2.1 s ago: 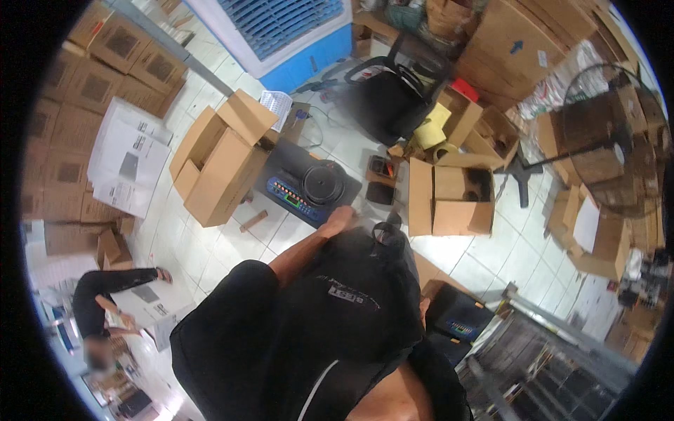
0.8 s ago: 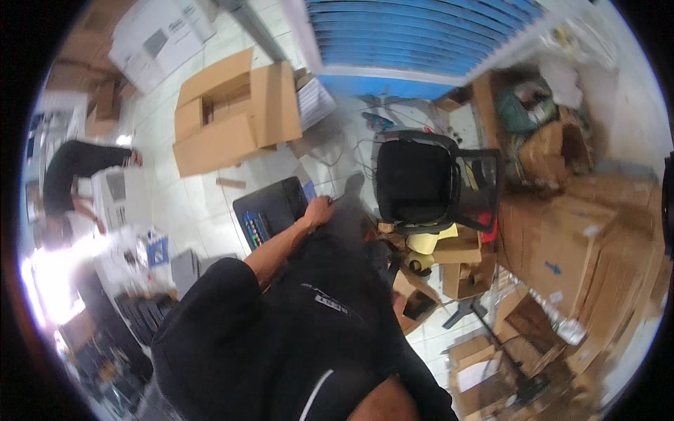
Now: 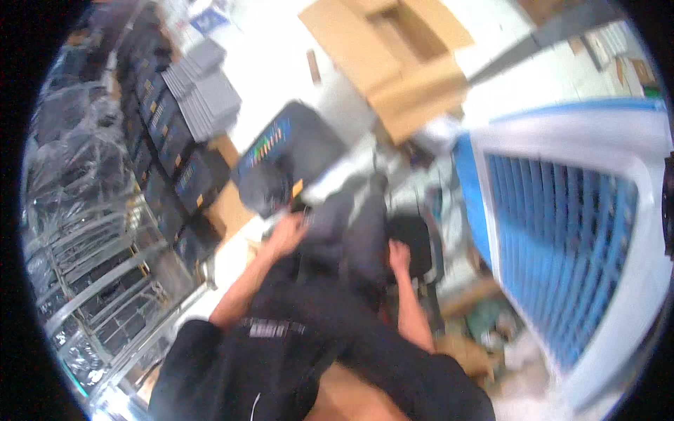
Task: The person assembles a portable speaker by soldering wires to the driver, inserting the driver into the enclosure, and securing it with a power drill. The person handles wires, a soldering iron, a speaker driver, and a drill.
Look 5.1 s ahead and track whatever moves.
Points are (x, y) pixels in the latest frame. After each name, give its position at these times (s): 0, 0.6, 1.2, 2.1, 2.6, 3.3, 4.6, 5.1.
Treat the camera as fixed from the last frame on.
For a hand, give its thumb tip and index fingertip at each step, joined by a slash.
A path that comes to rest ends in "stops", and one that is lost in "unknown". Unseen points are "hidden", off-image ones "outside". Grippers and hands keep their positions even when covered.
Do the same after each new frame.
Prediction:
coil of silver solder wire: (302, 218) (315, 224) (337, 225) (344, 218) (314, 229) (292, 230) (282, 232) (275, 236)
black office chair: (411, 244) (404, 254) (406, 245) (362, 249) (364, 243) (352, 260) (352, 260) hidden
left hand: (309, 224)/(307, 221) (317, 227)/(316, 221) (346, 227)/(344, 222) (338, 218)/(342, 212) (321, 231)/(321, 226) (304, 229)/(301, 224) (287, 224)/(286, 220) (281, 227)/(279, 223)
right hand: (392, 243)/(395, 241) (424, 261)/(444, 255) (422, 243)/(434, 242) (416, 245)/(425, 245) (413, 232)/(424, 227) (407, 190)/(409, 187) (369, 158)/(366, 155) (383, 160)/(381, 157)

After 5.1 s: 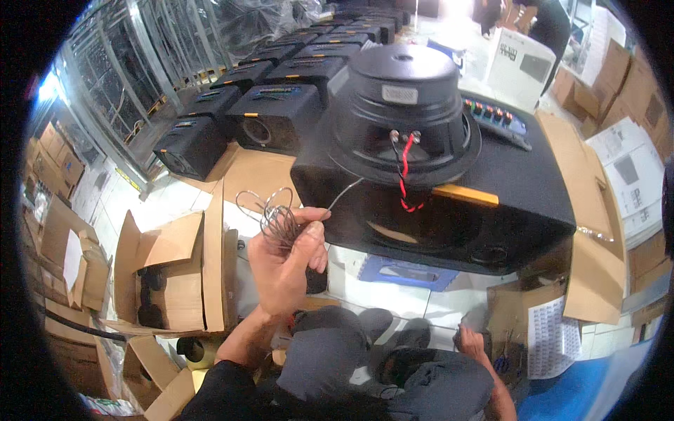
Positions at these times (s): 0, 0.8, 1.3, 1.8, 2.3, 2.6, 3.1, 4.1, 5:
coil of silver solder wire: (277, 220) (294, 141) (325, 130) (335, 131) (339, 136) (344, 140) (352, 142) (316, 147) (321, 149)
teal-handled soldering iron: (508, 299) (608, 230) (532, 155) (524, 153) (519, 156) (519, 155) (521, 152) (524, 146) (523, 144)
left hand: (314, 225)/(322, 214) (316, 155)/(321, 150) (328, 150)/(330, 147) (331, 149)/(332, 152) (337, 151)/(338, 153) (339, 155)/(341, 152) (344, 157)/(345, 149) (317, 162)/(321, 156) (321, 164)/(324, 155)
right hand: (461, 333)/(463, 328) (643, 276)/(629, 257) (579, 151)/(553, 151) (570, 145)/(546, 146) (564, 148)/(540, 152) (563, 144)/(539, 149) (564, 140)/(540, 145) (560, 142)/(542, 136) (559, 141)/(541, 136)

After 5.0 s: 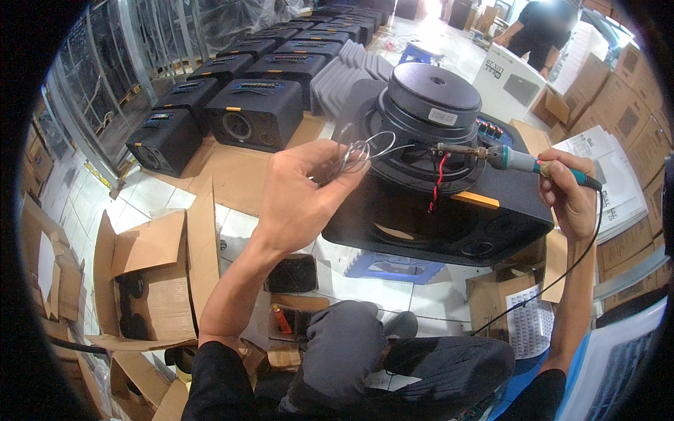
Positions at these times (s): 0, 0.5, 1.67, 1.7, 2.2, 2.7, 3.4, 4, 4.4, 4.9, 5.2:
coil of silver solder wire: (356, 154) (352, 152) (398, 130) (396, 129) (313, 159) (360, 168) (355, 172) (328, 166) (359, 152) (376, 148) (375, 148)
teal-handled soldering iron: (519, 160) (519, 160) (523, 165) (523, 164) (553, 186) (557, 217) (544, 218) (524, 182) (525, 167) stops
left hand: (358, 169)/(357, 160) (355, 167)/(352, 161) (388, 151)/(381, 146) (387, 150)/(379, 145) (388, 154)/(377, 155) (426, 173)/(419, 174) (417, 174)/(413, 175) (383, 165)/(380, 168) (384, 164)/(385, 169) (393, 165)/(393, 171) (392, 165)/(392, 171)
right hand: (551, 161)/(535, 155) (555, 159)/(537, 154) (558, 160)/(538, 160) (560, 159)/(539, 158) (586, 198)/(566, 187) (589, 240)/(571, 221) (580, 238)/(561, 223) (565, 186)/(543, 182) (564, 159)/(543, 162) stops

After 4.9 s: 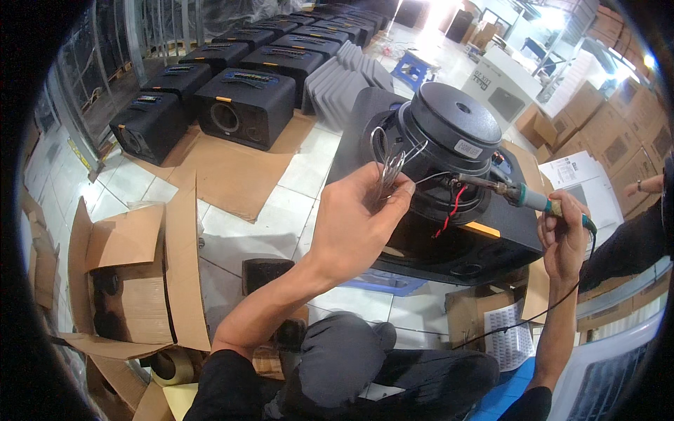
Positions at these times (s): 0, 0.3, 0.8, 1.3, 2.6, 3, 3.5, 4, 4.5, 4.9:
coil of silver solder wire: (391, 168) (389, 168) (392, 171) (393, 172) (348, 176) (355, 179) (353, 179) (308, 242) (258, 249) (264, 234)
teal-handled soldering iron: (533, 200) (533, 202) (534, 205) (534, 206) (532, 205) (532, 204) (533, 203) (571, 272) (518, 367) (438, 341)
left hand: (407, 189)/(405, 194) (407, 189)/(404, 194) (407, 192)/(403, 191) (408, 194)/(404, 196) (382, 190)/(379, 191) (387, 192)/(384, 191) (383, 193)/(380, 192) (338, 248)/(340, 248) (283, 251)/(290, 248) (287, 243)/(287, 241)
right hand: (570, 195)/(549, 194) (568, 197)/(548, 198) (564, 199)/(545, 201) (564, 202)/(543, 201) (561, 205)/(542, 200) (561, 203)/(543, 198) (565, 200)/(546, 193) (589, 274)/(575, 263) (509, 371)/(508, 364) (413, 351)/(421, 346)

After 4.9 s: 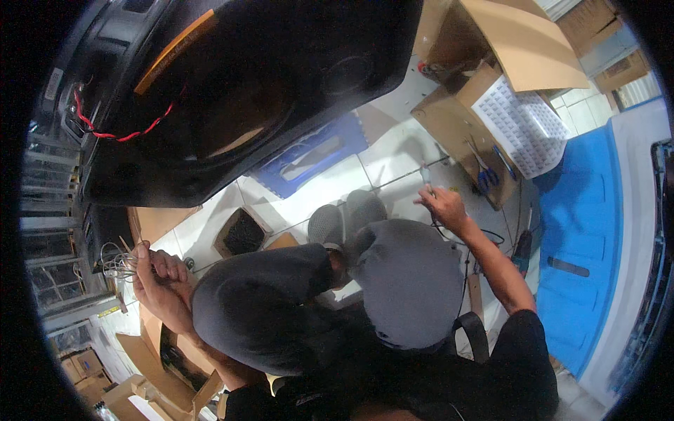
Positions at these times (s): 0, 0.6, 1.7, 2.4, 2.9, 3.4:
coil of silver solder wire: (119, 263) (127, 273) (227, 265) (247, 262) (264, 254) hidden
teal-handled soldering iron: (427, 181) (411, 140) (399, 143) stops
left hand: (138, 249)/(144, 243) (140, 257)/(148, 253) (229, 267)/(229, 262) (258, 260)/(259, 259) (274, 257)/(272, 255) (264, 279)/(257, 277)
right hand: (420, 203)/(423, 192) (420, 160)/(407, 147) (487, 204)/(465, 158) (480, 203)/(456, 162) (482, 203)/(456, 160) (485, 200)/(455, 158)

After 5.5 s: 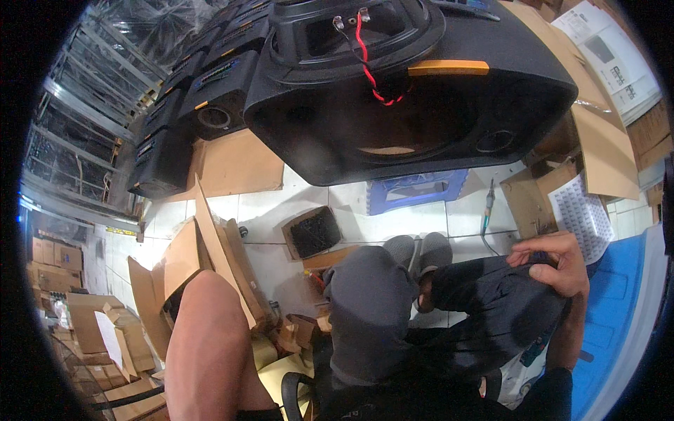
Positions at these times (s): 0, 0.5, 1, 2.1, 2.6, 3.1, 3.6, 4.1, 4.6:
round black speaker driver: (353, 32) (353, 32) (353, 32) (353, 32) (353, 32) outside (350, 12) (352, 15) (344, 18)
twisted red and black wire: (372, 79) (372, 79) (372, 79) (372, 79) (372, 79) (372, 79) (378, 71) (389, 59) (344, 26)
right hand: (528, 274)/(516, 246) (529, 274)/(516, 246) (529, 271)/(517, 248) (531, 270)/(518, 246) (527, 268)/(518, 247) (395, 34)/(403, 54) (370, 35)/(370, 55) (375, 15)/(379, 31) (359, 33)/(369, 27)

